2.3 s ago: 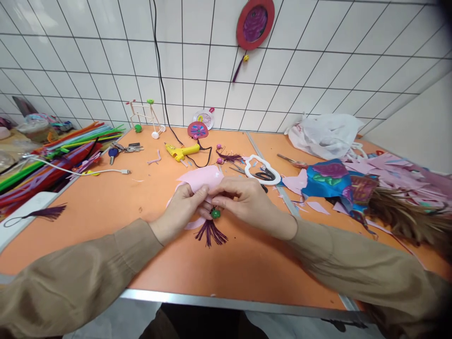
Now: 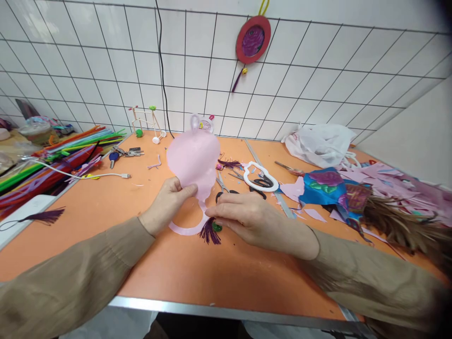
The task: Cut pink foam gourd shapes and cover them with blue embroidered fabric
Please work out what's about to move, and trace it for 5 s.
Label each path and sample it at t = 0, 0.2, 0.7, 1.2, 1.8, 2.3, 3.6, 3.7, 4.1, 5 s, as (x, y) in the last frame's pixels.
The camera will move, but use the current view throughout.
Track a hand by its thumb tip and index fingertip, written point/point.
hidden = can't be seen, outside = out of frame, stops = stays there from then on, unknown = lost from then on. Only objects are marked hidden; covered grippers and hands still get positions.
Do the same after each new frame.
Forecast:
pink gourd-shaped cutout: (194, 160) (195, 169) (206, 169) (222, 189) (210, 170) (206, 160) (199, 161) (202, 164) (212, 158) (211, 185)
purple tassel with green bead: (211, 229) (210, 229) (209, 231) (209, 228) (208, 227) (208, 227) (201, 225) (201, 225) (208, 224) (204, 223)
right hand: (217, 214)/(207, 219) (216, 215)/(206, 219) (214, 214)/(204, 218) (214, 198)/(213, 206) (209, 196)/(197, 196) (210, 193)/(200, 194) (205, 195)/(209, 194) (203, 197)/(208, 196) (209, 189)/(215, 191) (208, 191)/(212, 192)

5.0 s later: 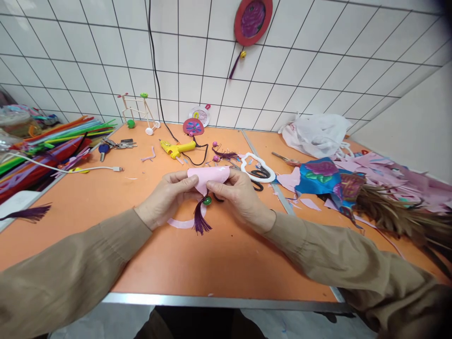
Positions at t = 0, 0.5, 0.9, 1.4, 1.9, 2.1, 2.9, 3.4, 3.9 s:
pink gourd-shaped cutout: (208, 177) (211, 173) (207, 177) (207, 178) (202, 175) stops
left hand: (204, 177)/(206, 186) (216, 191)/(212, 189) (221, 194)/(212, 196) (215, 192)/(208, 197) (207, 186)/(203, 190) (208, 189)/(206, 192) (213, 193)/(209, 198) (213, 192)/(211, 200) (209, 187)/(209, 196)
right hand: (204, 183)/(209, 184) (203, 184)/(208, 182) (203, 186)/(206, 183) (204, 185)/(204, 186) (220, 175)/(233, 189) (210, 182)/(203, 182) (209, 181)/(211, 191) stops

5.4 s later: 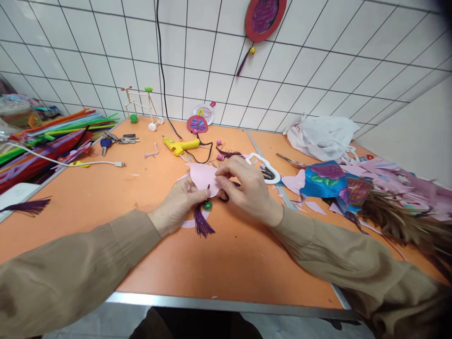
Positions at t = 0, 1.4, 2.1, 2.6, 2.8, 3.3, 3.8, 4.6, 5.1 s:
pink gourd-shaped cutout: (203, 177) (202, 169) (185, 153) (184, 150) (185, 152) (184, 151) (184, 151) (183, 153) (189, 159)
purple tassel with green bead: (202, 220) (195, 214) (190, 190) (188, 187) (189, 188) (189, 188) (190, 188) (190, 190) (192, 192)
yellow hot glue gun: (180, 146) (179, 134) (240, 145) (226, 164) (223, 168) (220, 175) (221, 177) (226, 168) (200, 123)
left hand: (222, 191)/(215, 187) (208, 180)/(204, 182) (197, 157)/(192, 161) (196, 158)/(190, 161) (197, 160)/(192, 163) (197, 159)/(193, 162) (198, 160)/(195, 162) (198, 162)/(194, 164) (199, 166)/(197, 166)
right hand: (219, 175)/(220, 183) (195, 136)/(184, 129) (228, 161)/(230, 165) (222, 176)/(234, 182) (219, 177)/(232, 185) (218, 184)/(228, 190) (219, 185)/(229, 191) (223, 175)/(233, 182) (205, 133)/(199, 115)

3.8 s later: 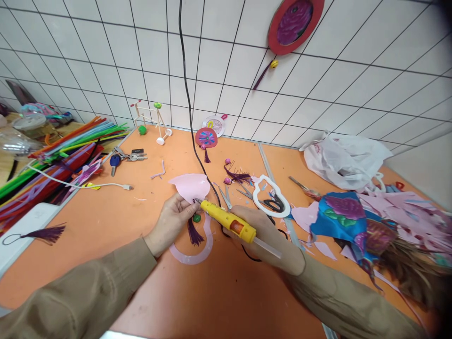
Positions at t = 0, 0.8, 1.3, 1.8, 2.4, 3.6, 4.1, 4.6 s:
pink gourd-shaped cutout: (191, 187) (190, 187) (195, 196) stops
yellow hot glue gun: (227, 219) (233, 213) (209, 148) (185, 162) (189, 163) stops
left hand: (204, 202)/(201, 197) (205, 204)/(201, 197) (205, 209)/(203, 200) (208, 211)/(205, 204) (207, 210)/(208, 201) (209, 209)/(209, 206) (208, 208)/(208, 203) (209, 210)/(211, 208)
right hand: (224, 226)/(235, 233) (230, 217)/(239, 227) (214, 159)/(209, 138) (203, 157)/(193, 145) (203, 209)/(209, 217) (210, 202)/(210, 212) (211, 205)/(200, 206) (199, 202)/(209, 166)

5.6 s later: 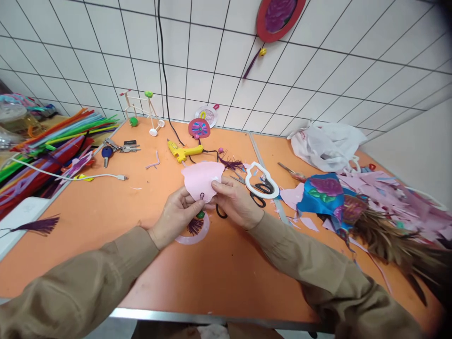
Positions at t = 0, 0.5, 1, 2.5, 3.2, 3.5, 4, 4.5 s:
pink gourd-shaped cutout: (202, 179) (203, 181) (203, 185) (204, 184) (208, 184) (206, 185) (208, 184) (211, 183)
left hand: (211, 200)/(207, 193) (210, 198)/(209, 201) (211, 199)/(209, 200) (201, 196)/(204, 207) (208, 200)/(207, 203) (208, 199)/(206, 203) (207, 199)/(210, 203) (204, 197)/(211, 205)
right hand: (210, 182)/(211, 189) (211, 189)/(211, 192) (202, 200)/(204, 191) (202, 196)/(208, 201) (203, 197)/(205, 194) (201, 198)/(204, 196) (203, 195)/(206, 195) (207, 192)/(210, 196)

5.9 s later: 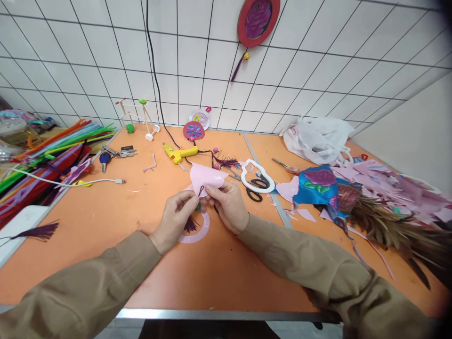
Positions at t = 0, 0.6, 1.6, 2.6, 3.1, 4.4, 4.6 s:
pink gourd-shaped cutout: (207, 178) (204, 180) (204, 182) (236, 156) (234, 155) (216, 169) (209, 178)
purple tassel with green bead: (191, 221) (189, 219) (189, 218) (215, 189) (217, 182) (209, 195) hidden
left hand: (202, 194)/(205, 206) (199, 193)/(203, 202) (189, 190)/(199, 202) (183, 184)/(175, 198) (195, 191)/(190, 196) (204, 191)/(196, 204) (211, 191)/(208, 193)
right hand: (203, 186)/(206, 192) (200, 190)/(204, 193) (199, 191)/(203, 195) (232, 162)/(236, 166) (231, 160)/(233, 162) (215, 175)/(216, 176) (209, 183)/(212, 188)

